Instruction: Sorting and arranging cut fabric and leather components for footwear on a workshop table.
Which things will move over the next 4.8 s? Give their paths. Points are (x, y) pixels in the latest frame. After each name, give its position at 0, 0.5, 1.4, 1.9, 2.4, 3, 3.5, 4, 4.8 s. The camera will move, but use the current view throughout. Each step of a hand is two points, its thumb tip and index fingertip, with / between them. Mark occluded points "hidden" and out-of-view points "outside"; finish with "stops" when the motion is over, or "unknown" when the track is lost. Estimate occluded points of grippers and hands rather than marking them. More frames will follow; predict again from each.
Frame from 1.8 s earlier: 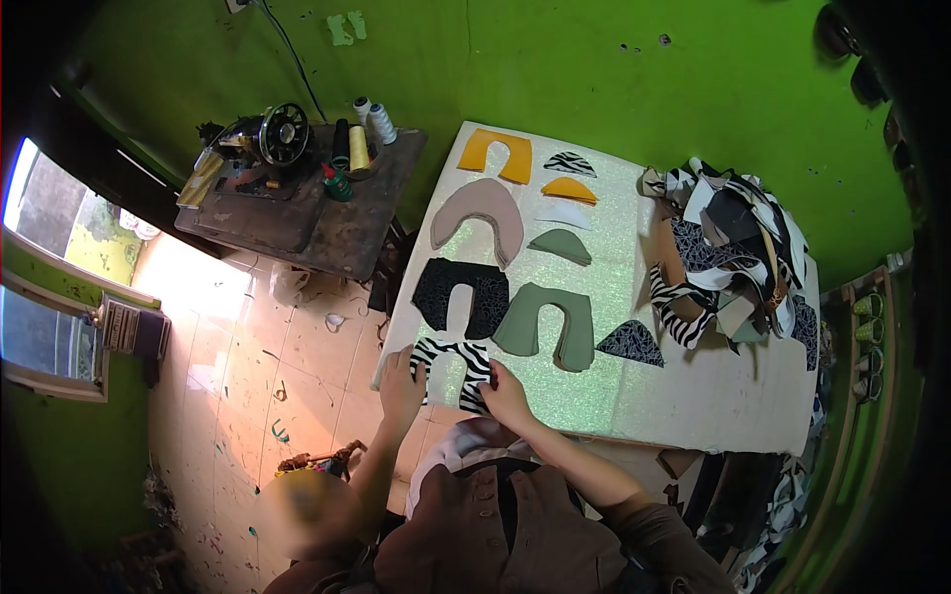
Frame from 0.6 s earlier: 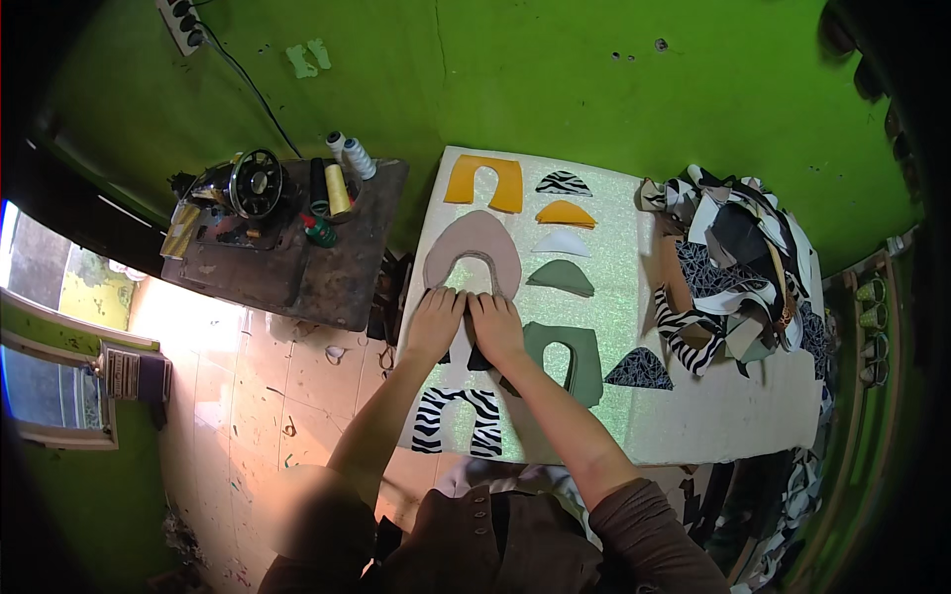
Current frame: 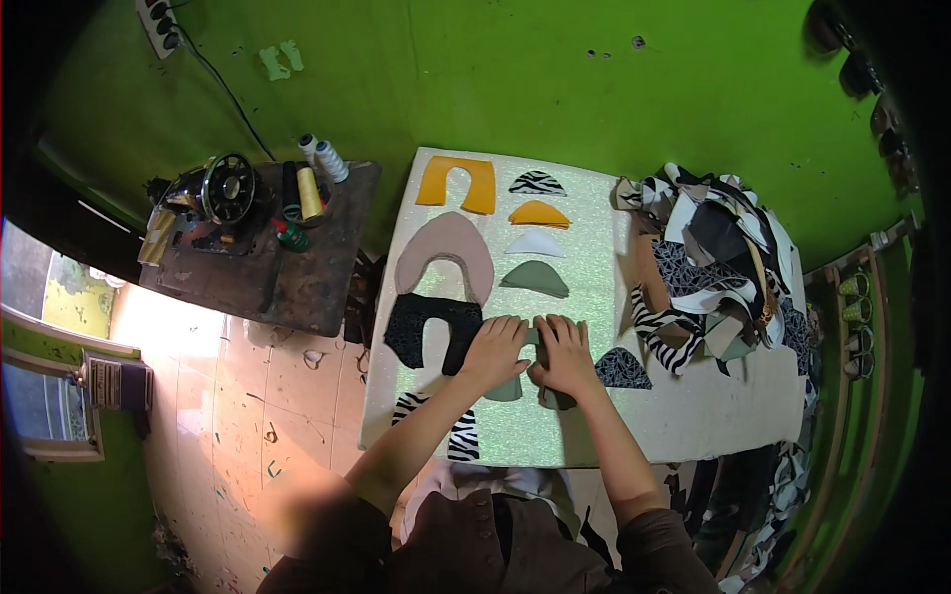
green U-shaped leather stack: (532, 356) (534, 338) (539, 360) (539, 384) (542, 382) (542, 382) (542, 382) (542, 376) (537, 369)
black patterned half-moon fabric stack: (623, 370) (623, 370) (623, 370) (640, 373) (610, 372) (543, 316) stops
left hand: (525, 361)/(526, 322) (519, 328)/(520, 311) (519, 346)/(520, 335) (572, 377)/(575, 350) (595, 374)/(596, 358) (520, 313)/(521, 296) (514, 336)/(521, 303) (526, 374)/(528, 344) (483, 385)/(484, 359)
right hand: (540, 362)/(543, 319) (543, 329)/(542, 310) (545, 352)/(546, 333) (594, 372)/(595, 341) (613, 382)/(621, 361) (563, 319)/(561, 300) (546, 338)/(549, 311) (550, 374)/(558, 346) (503, 400)/(505, 376)

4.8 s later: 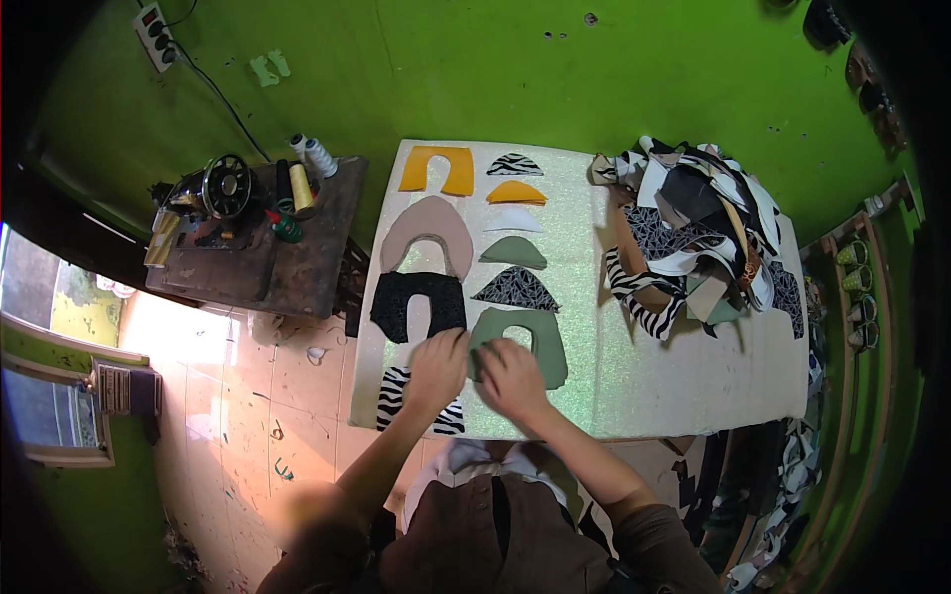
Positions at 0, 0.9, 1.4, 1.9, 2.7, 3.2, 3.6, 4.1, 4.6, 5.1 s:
pale grey U-shaped piece: hidden hidden hidden hidden (669, 262) (669, 262) (656, 258) (666, 236) (667, 235) (657, 184)
zebra-print U-shaped fabric piece: (642, 294) (642, 294) (642, 294) (642, 294) (642, 294) (642, 294) (642, 294) (642, 294) (637, 285) (631, 275)
left hand: (465, 359)/(464, 333) (422, 390)/(406, 360) (421, 393)/(407, 364) (510, 376)/(512, 348) (616, 291)/(612, 262) (631, 293)/(622, 290) (645, 295)/(636, 292) (665, 242)/(656, 241) (645, 250)/(638, 242) (628, 259)/(630, 252)
right hand: (484, 373)/(485, 348) (432, 405)/(434, 369) (428, 401)/(430, 371) (520, 373)/(521, 360) (660, 305)/(665, 290) (659, 295)/(663, 272) (651, 290)/(654, 273) (702, 247)/(710, 230) (660, 287)/(666, 260) (682, 276)/(677, 248)

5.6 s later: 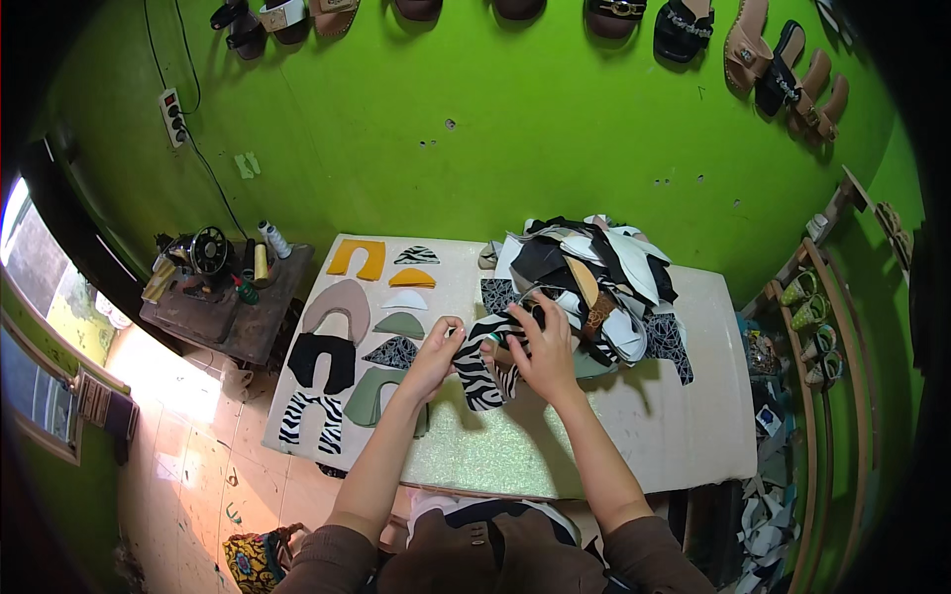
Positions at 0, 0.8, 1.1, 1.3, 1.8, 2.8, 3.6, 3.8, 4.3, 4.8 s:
zebra-print U-shaped fabric piece: (484, 356) (483, 354) (481, 356) (476, 359) (438, 370) (352, 407) (349, 425) (348, 424) (343, 420) (344, 417)
left hand: (462, 327)/(467, 328) (445, 327)/(471, 321) (453, 323)/(481, 325) (462, 336)/(477, 326) (433, 362)/(438, 336) (324, 393)/(328, 370) (328, 431)/(317, 404) (324, 430)/(307, 403) (317, 437)/(299, 411) (317, 426)/(303, 397)
right hand: (512, 337)/(517, 310) (524, 338)/(521, 317) (514, 342)/(507, 323) (507, 343)/(499, 324) (463, 358)/(455, 334) (354, 394)/(364, 365) (342, 417)/(359, 391) (341, 422)/(355, 390) (343, 442)/(359, 410) (339, 432)/(355, 406)

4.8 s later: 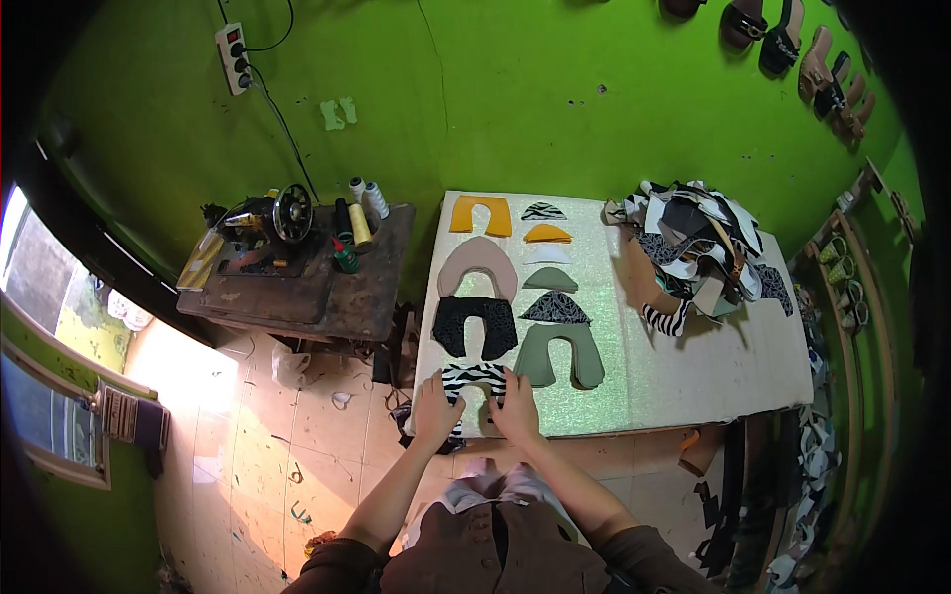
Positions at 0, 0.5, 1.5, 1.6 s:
left hand: (460, 398)/(437, 369) (460, 390)/(441, 359) (463, 385)/(457, 367) (463, 384)/(457, 368)
right hand: (492, 400)/(508, 368) (491, 390)/(506, 363) (492, 380)/(493, 360) (492, 380)/(494, 360)

